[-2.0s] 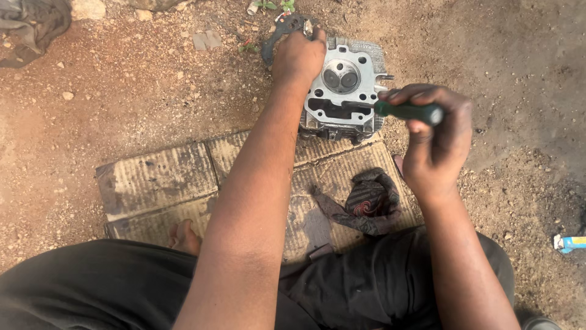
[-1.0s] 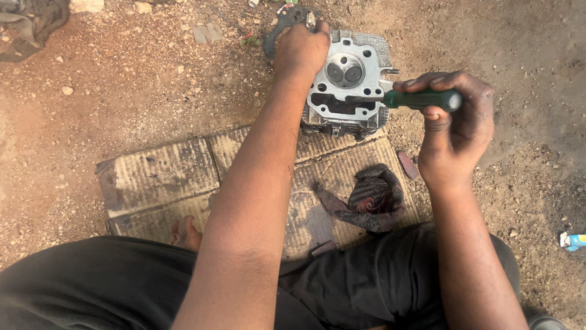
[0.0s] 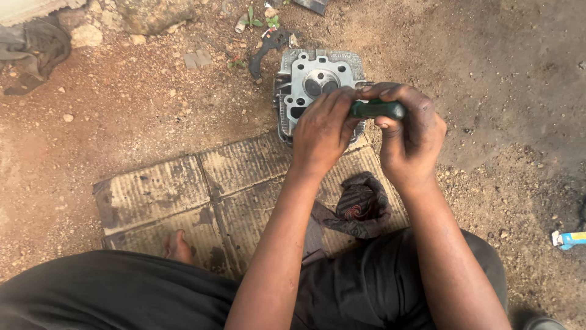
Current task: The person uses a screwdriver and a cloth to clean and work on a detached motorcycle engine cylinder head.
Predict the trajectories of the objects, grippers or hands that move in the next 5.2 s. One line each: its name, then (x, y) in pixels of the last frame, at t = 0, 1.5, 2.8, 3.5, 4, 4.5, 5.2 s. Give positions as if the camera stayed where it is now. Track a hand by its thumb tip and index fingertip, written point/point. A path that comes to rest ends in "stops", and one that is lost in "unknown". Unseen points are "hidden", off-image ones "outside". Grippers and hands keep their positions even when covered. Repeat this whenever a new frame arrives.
green-handled screwdriver: (364, 109) (377, 106) (365, 116) (367, 115) (373, 110) (364, 117) (372, 111)
left hand: (361, 115)/(355, 89) (298, 99)/(311, 79) (323, 95)/(329, 68) (322, 93)/(328, 74) (348, 111)/(354, 92) (358, 124)/(363, 112) (355, 118)/(364, 106)
right hand: (376, 118)/(386, 98) (400, 112)/(406, 98) (376, 123)/(382, 103) (378, 120)/(386, 104) (389, 111)/(395, 91) (366, 123)/(386, 102) (385, 115)/(401, 98)

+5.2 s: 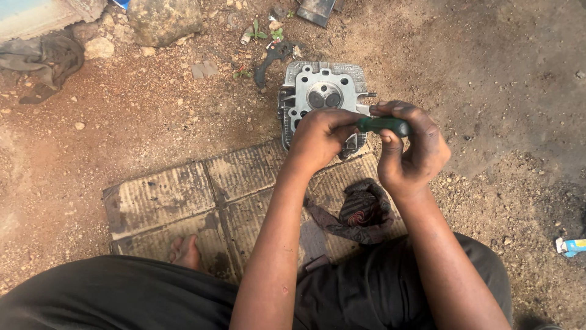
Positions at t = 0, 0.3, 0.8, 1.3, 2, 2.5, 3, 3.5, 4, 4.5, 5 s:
green-handled screwdriver: (372, 124) (373, 123) (363, 130) (372, 132) (372, 120) (388, 115) (378, 120) (365, 125) (354, 129) (357, 133) (361, 134)
left hand: (356, 130)/(363, 118) (350, 126)/(355, 113) (344, 124)/(345, 115) (342, 129)/(342, 122) (340, 126)/(342, 120) (308, 112)/(320, 88) (306, 128)/(331, 103) (332, 130)/(346, 116) (345, 131)/(348, 121) (338, 130)/(340, 121) (339, 136)/(340, 127)
right hand: (384, 128)/(398, 112) (385, 126)/(400, 110) (365, 135)/(382, 123) (442, 124)/(430, 99) (380, 124)/(388, 99) (400, 112)/(411, 110) (388, 121)/(399, 116) (374, 127)/(382, 128) (362, 133)/(369, 133) (375, 135)/(368, 131) (413, 152)/(421, 117)

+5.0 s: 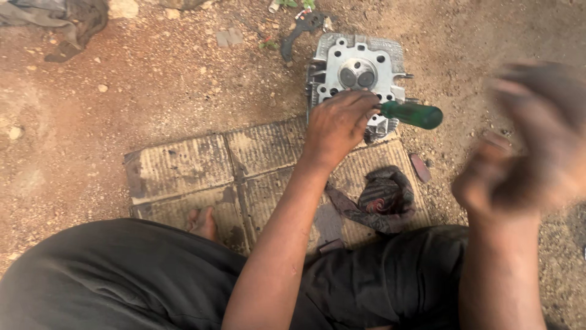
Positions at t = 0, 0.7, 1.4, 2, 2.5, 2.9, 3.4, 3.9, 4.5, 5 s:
green-handled screwdriver: (397, 111) (388, 102) (415, 89) (419, 96) (413, 83) (399, 98) (401, 104) (396, 105) (393, 98) (442, 92)
metal engine cylinder head: (356, 87) (356, 87) (358, 80) (360, 78) (378, 85) (361, 80) (357, 78) (357, 79) (354, 75) (362, 83)
left hand: (372, 111)/(374, 102) (364, 110)/(367, 103) (337, 89)/(355, 77) (334, 82)/(353, 74) (349, 58)/(348, 55) (339, 79)/(352, 73) (365, 87)/(379, 71) (373, 101)/(393, 79) (382, 101)/(392, 81) (345, 76)/(350, 29)
right hand: (471, 128)/(484, 88) (422, 92)/(486, 14) (435, 81)/(452, 78) (431, 91)/(448, 88) (438, 84)/(444, 74) (407, 97)/(427, 90) (398, 106)/(426, 98) (390, 107)/(416, 96) (393, 105)/(421, 93) (467, 101)/(480, 95)

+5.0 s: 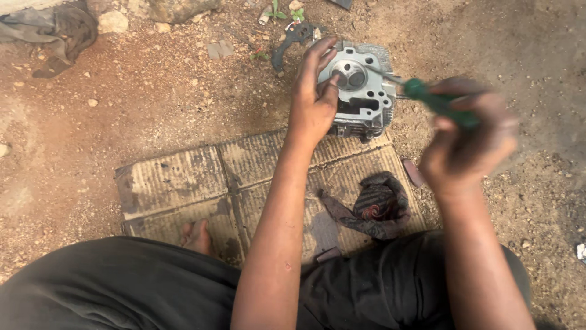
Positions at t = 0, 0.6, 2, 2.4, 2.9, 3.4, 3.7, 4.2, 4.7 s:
green-handled screwdriver: (425, 94) (420, 94) (417, 94) (405, 101) (402, 99) (412, 96) (414, 93) (387, 100) (394, 97)
metal engine cylinder head: (349, 88) (347, 82) (348, 83) (349, 82) (347, 85) (353, 83) (351, 83) (353, 76) (345, 89)
left hand: (332, 82)/(334, 36) (323, 80)/(344, 40) (333, 83)/(355, 56) (338, 90)/(358, 68) (334, 85)/(351, 60) (325, 89)/(338, 52) (323, 87)/(335, 47) (331, 76)/(349, 39) (330, 99)/(339, 81)
right hand: (449, 102)/(461, 96) (440, 87)/(459, 89) (434, 87)/(445, 91) (419, 95)/(428, 94) (414, 82)/(420, 80) (430, 89)/(444, 85) (434, 86)/(452, 83) (401, 97)/(408, 101) (410, 89)/(421, 85)

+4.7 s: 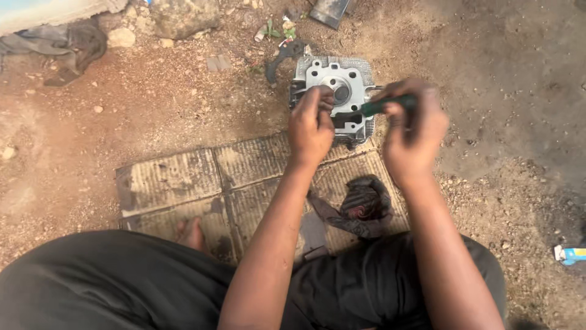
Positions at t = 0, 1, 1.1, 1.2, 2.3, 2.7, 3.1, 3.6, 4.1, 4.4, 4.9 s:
green-handled screwdriver: (375, 107) (376, 108) (375, 108) (375, 106) (376, 106) (379, 103) (374, 107) (370, 100) (382, 99) (374, 105) (388, 96)
metal engine cylinder head: (334, 101) (341, 93) (341, 93) (341, 90) (339, 90) (339, 91) (338, 93) (339, 87) (339, 90) (342, 89) (342, 84)
left hand: (321, 110)/(329, 94) (322, 98)/(335, 83) (323, 97)/(335, 83) (323, 98)/(335, 85) (343, 100)/(358, 92) (348, 111)/(361, 104) (358, 114)/(361, 109) (354, 112)/(361, 99) (365, 111)/(359, 66) (338, 95)/(335, 47) (335, 91)/(336, 39)
right hand: (388, 100)/(397, 97) (381, 102)/(394, 99) (379, 104)/(393, 102) (380, 101)/(392, 102) (380, 105)/(397, 103) (384, 102)/(396, 99) (375, 99)/(385, 97) (373, 101)/(395, 82) (383, 97)/(403, 88) (376, 107)/(393, 98) (392, 95)/(417, 89)

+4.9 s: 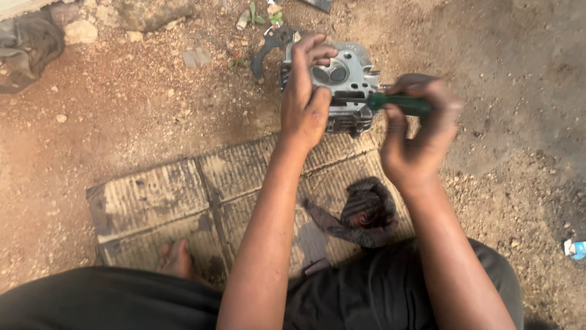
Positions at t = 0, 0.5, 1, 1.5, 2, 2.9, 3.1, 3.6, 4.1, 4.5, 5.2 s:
green-handled screwdriver: (385, 102) (452, 79) (400, 102) (400, 106) (390, 108) (383, 108) (381, 109) (404, 117) (389, 115) (377, 121) (325, 225)
metal engine cylinder head: (331, 86) (326, 95) (323, 99) (325, 96) (328, 99) (326, 100) (327, 101) (327, 96) (326, 99) (327, 100) (320, 95)
left hand: (323, 94)/(321, 35) (303, 100)/(282, 62) (284, 77)/(263, 65) (265, 70)/(264, 63) (274, 82)/(277, 74) (274, 87)/(278, 74) (273, 88)/(277, 76) (273, 82)/(277, 71) (274, 85)/(279, 75) (275, 89)/(280, 75) (269, 84)/(274, 73)
right hand: (388, 99)/(417, 94) (472, 76)/(511, 67) (407, 98)/(440, 83) (408, 99)/(439, 88) (405, 99)/(434, 85) (398, 91)/(421, 80) (402, 88)/(428, 78) (455, 95)/(461, 96) (435, 96)/(441, 100) (402, 89)/(410, 87) (414, 168)/(425, 164)

